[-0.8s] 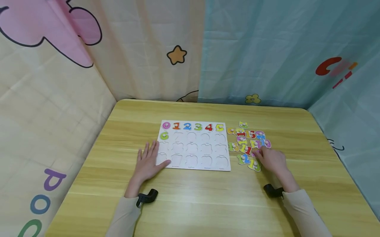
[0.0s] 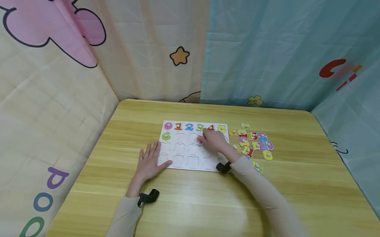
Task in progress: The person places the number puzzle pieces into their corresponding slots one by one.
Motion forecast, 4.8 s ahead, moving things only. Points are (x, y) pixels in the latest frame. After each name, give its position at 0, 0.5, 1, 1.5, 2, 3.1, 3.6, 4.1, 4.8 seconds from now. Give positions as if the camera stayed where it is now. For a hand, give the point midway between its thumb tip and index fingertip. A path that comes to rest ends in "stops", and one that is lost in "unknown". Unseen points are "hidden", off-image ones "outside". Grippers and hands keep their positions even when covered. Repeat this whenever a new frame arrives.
pink number 7 puzzle piece: (201, 140) (179, 136) stops
yellow number 8 puzzle piece: (268, 155) (268, 155) (268, 155) (268, 155) (268, 155) (266, 154) (265, 155) (220, 144) (192, 139)
right hand: (201, 139) (178, 135) (178, 135) (179, 136) (204, 141) (267, 156) (265, 154) (220, 143) (191, 139)

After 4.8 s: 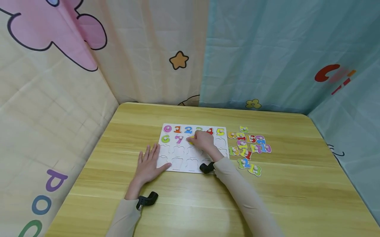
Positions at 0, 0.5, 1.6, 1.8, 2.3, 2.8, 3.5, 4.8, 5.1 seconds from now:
orange number 9 puzzle piece: (232, 135) (232, 135) (232, 135) (232, 135) (232, 135) (231, 135) (207, 141) stops
right hand: (190, 141) (190, 142) (196, 143) (209, 138) (233, 134) (232, 136) (208, 143) stops

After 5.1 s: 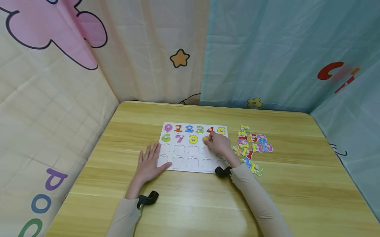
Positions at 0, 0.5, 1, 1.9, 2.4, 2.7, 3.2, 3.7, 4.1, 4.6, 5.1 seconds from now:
blue and pink number 10 puzzle piece: (267, 147) (267, 147) (267, 147) (267, 148) (244, 140) (226, 140) (221, 141) stops
right hand: (206, 142) (221, 142) (267, 138) (269, 147) (245, 140) (226, 141) (220, 143) (220, 143) (220, 143) (225, 141) (245, 136)

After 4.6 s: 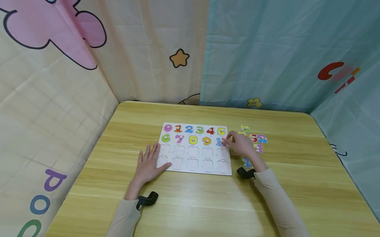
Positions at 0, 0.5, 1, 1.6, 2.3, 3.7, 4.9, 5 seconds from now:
yellow and red number 11 puzzle piece: (247, 153) (247, 153) (246, 153) (233, 149) (168, 152) (163, 149) stops
right hand: (225, 141) (245, 136) (246, 155) (232, 150) (167, 152) (163, 151) (233, 152) (239, 158)

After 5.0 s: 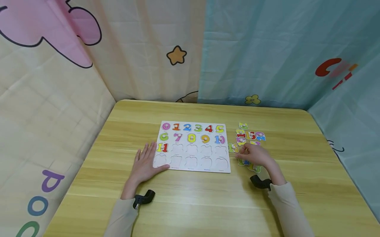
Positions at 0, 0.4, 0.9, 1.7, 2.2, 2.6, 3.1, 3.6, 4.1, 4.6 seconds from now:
green and blue number 12 puzzle piece: (243, 162) (242, 161) (223, 152) (177, 150) stops
right hand: (238, 156) (241, 161) (222, 153) (175, 150) (174, 149) (174, 149) (176, 150) (216, 150) (254, 164) (254, 167)

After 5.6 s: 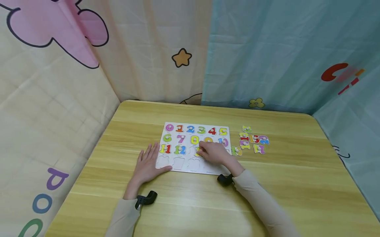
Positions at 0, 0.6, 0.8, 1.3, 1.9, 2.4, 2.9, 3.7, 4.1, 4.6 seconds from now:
yellow and pink number 14 puzzle piece: (259, 149) (259, 149) (259, 149) (259, 149) (258, 149) (257, 148) (253, 142) (208, 151) stops
right hand: (199, 153) (192, 152) (192, 152) (193, 153) (239, 144) (260, 149) (256, 143) (208, 152) stops

